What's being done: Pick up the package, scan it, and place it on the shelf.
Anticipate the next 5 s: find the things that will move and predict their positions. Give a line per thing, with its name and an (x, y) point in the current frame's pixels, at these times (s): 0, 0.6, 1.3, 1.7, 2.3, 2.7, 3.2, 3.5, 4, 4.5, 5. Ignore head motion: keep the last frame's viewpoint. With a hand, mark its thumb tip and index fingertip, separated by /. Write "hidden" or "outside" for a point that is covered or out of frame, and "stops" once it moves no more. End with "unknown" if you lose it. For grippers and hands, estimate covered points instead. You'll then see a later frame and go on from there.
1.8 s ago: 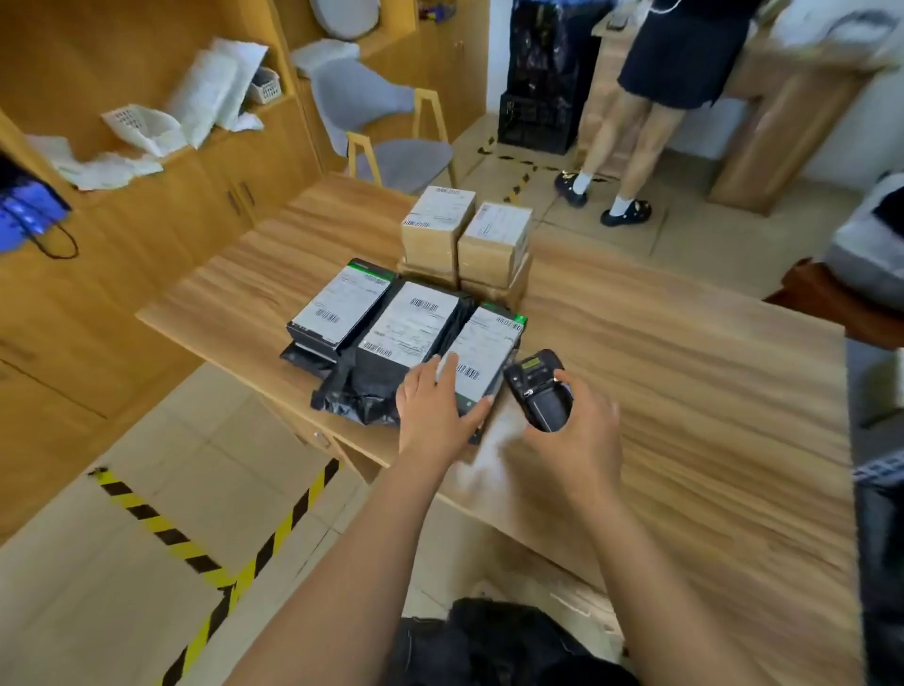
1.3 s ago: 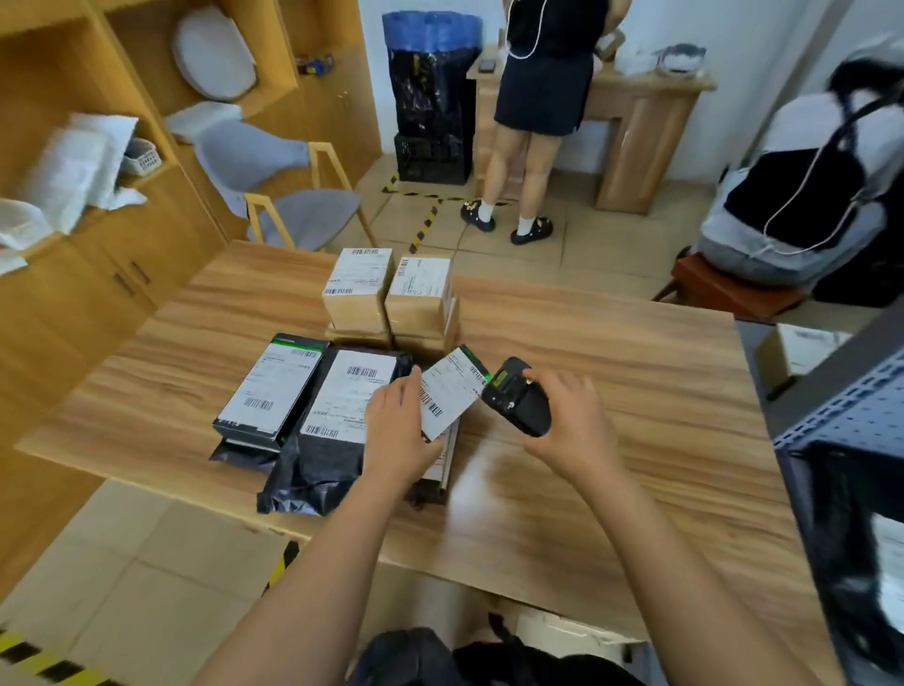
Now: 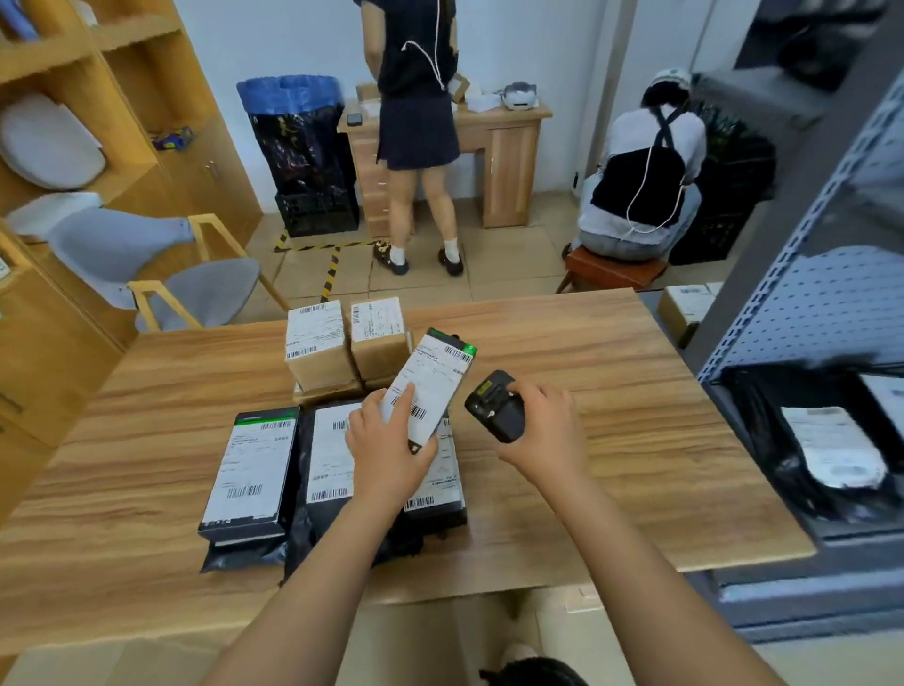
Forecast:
black handheld barcode scanner: (497, 406) (694, 587) outside outside outside outside outside outside outside (788, 627) (545, 459)
slim black labeled box with green corner: (428, 385) (623, 493) outside outside outside outside outside stops
left hand: (435, 431)/(407, 384) (626, 554)/(604, 474) outside outside outside outside outside outside outside outside (525, 511)/(459, 501)
right hand: (500, 442)/(509, 384) (671, 636)/(729, 584) outside outside outside outside outside outside outside (818, 682)/(773, 583) (564, 496)/(541, 435)

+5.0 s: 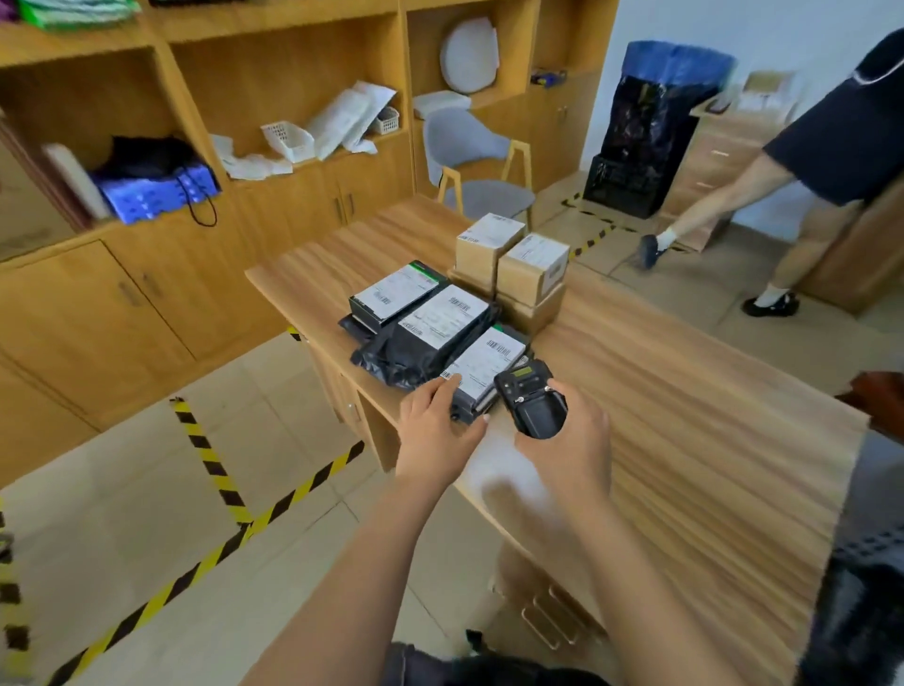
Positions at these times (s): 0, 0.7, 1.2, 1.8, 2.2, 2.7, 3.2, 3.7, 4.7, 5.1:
black handheld barcode scanner: (531, 399) (550, 368) (574, 363) (601, 358) (621, 393) (672, 568) outside hidden hidden outside
slim black box with white label: (483, 364) (493, 360) (529, 355) (543, 351) (586, 356) (659, 510) outside outside outside outside
left hand: (484, 413)/(452, 370) (497, 385)/(486, 349) (506, 381)/(521, 336) (511, 369)/(541, 332) (564, 383)/(580, 341) (614, 522)/(655, 481) outside outside outside outside
right hand: (520, 433)/(546, 384) (525, 391)/(565, 364) (572, 391)/(590, 347) (625, 374)/(611, 331) (595, 414)/(644, 393) (628, 568)/(708, 590) outside unknown

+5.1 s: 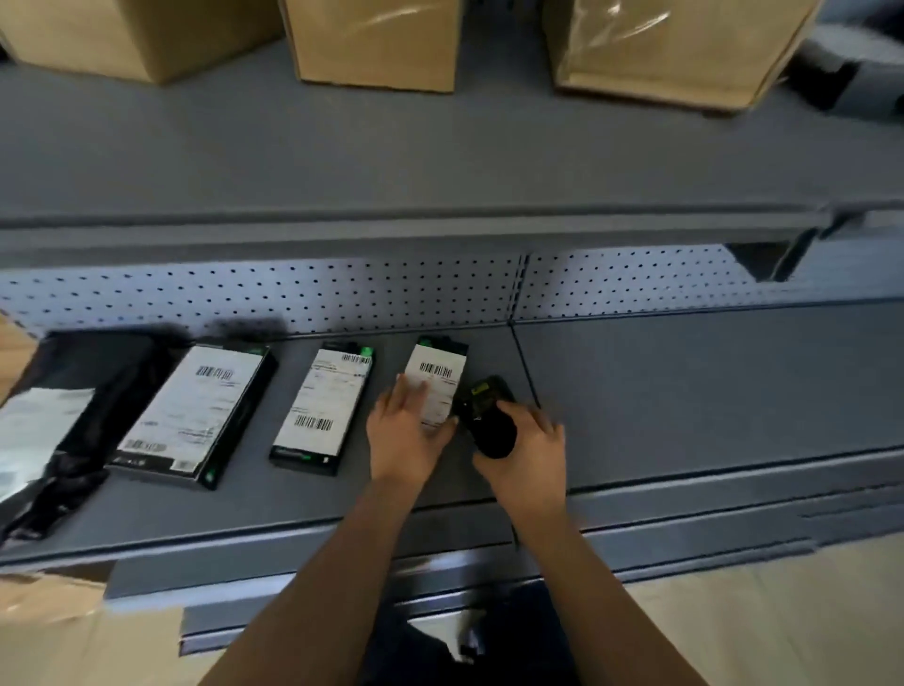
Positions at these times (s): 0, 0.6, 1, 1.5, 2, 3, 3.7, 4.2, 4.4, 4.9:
black handheld barcode scanner: (489, 416) (230, 489) outside outside outside outside outside outside outside outside
slim black box with white label: (431, 382) (423, 401) stops
left hand: (451, 422)/(423, 386) (203, 567)/(149, 541) outside outside outside outside outside outside outside outside
right hand: (477, 452)/(492, 406) (243, 537)/(238, 462) outside outside outside outside outside outside outside outside

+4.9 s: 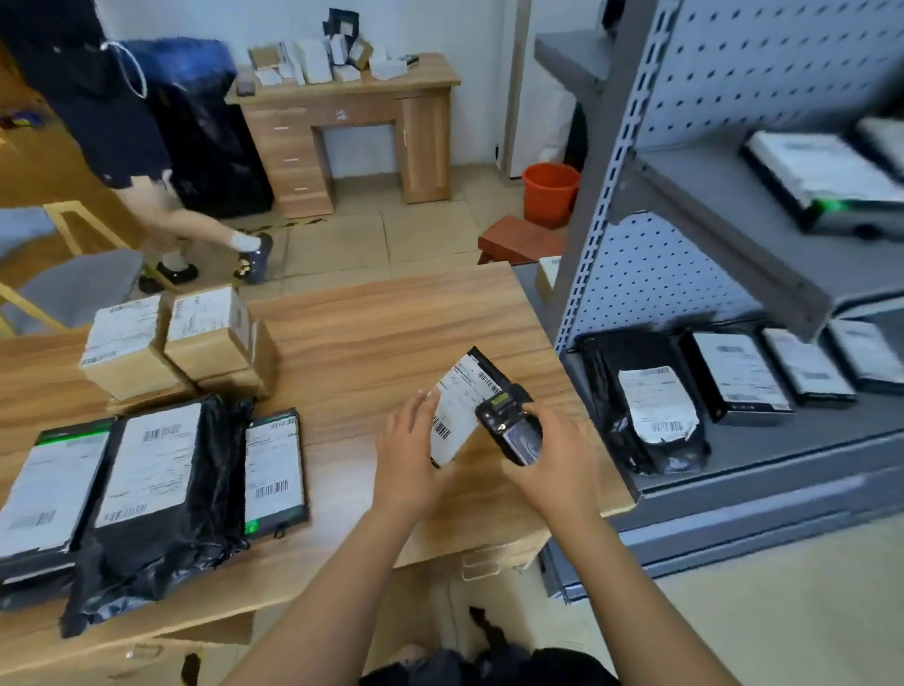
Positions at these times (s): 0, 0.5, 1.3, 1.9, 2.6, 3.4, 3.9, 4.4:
black handheld barcode scanner: (510, 424) (658, 580) outside outside outside outside outside outside
slim dark box with white label: (462, 405) (612, 515) outside outside outside outside stops
left hand: (454, 461)/(434, 392) (583, 560)/(597, 484) outside outside outside outside outside outside
right hand: (503, 460)/(521, 406) (632, 618)/(687, 584) outside outside outside outside outside outside

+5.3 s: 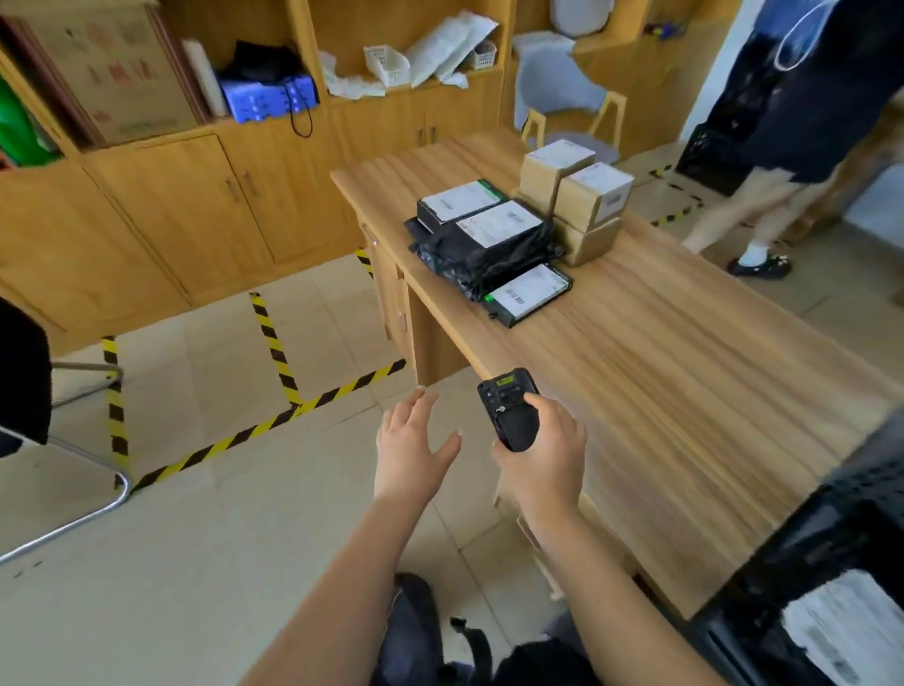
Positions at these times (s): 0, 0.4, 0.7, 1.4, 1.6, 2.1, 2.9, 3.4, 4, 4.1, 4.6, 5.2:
black handheld barcode scanner: (511, 409) (512, 356) (562, 340) (611, 322) (609, 316) (598, 297) (632, 367) outside hidden hidden hidden hidden
slim black labeled box with green stripe: (528, 291) (528, 291) (528, 291) (563, 301) (577, 302) (575, 288) (619, 322) outside hidden hidden hidden hidden
left hand: (457, 426)/(431, 385) (464, 355)/(456, 318) (516, 334)/(511, 301) (547, 325)/(540, 297) (551, 328)/(555, 287) (542, 310)/(569, 266) (575, 351)/(605, 317) outside/(734, 677) outside outside unknown
right hand: (498, 444)/(526, 396) (494, 378)/(529, 351) (544, 359)/(576, 338) (591, 338)/(625, 319) (598, 338)/(623, 311) (613, 318)/(607, 280) (598, 379)/(664, 367) outside unknown

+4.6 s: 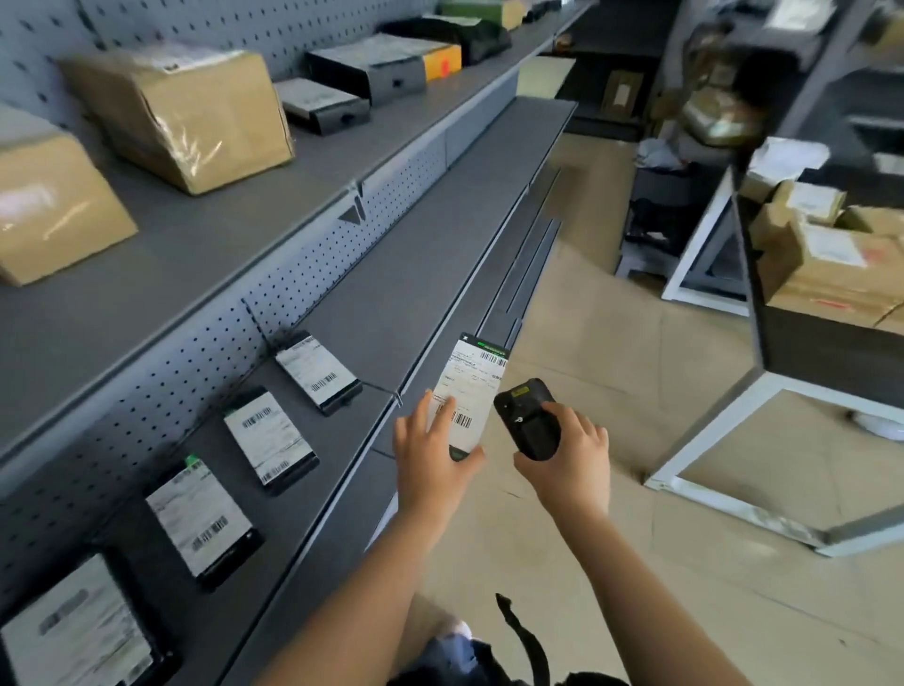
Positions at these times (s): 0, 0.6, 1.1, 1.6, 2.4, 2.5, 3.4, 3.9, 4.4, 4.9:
black handheld barcode scanner: (528, 419) (465, 326) (413, 279) (398, 294) (361, 601) outside hidden hidden hidden hidden
slim black labeled box with green stripe: (468, 393) (421, 311) (390, 273) (377, 282) (390, 321) (390, 321) hidden hidden hidden hidden
left hand: (479, 441)/(448, 397) (438, 351)/(404, 333) (408, 308)/(375, 309) (392, 327)/(360, 331) (404, 651)/outside outside unknown
right hand: (525, 456)/(545, 404) (471, 349)/(473, 314) (430, 296)/(415, 272) (413, 310)/(395, 285) (403, 611)/(342, 586) outside unknown

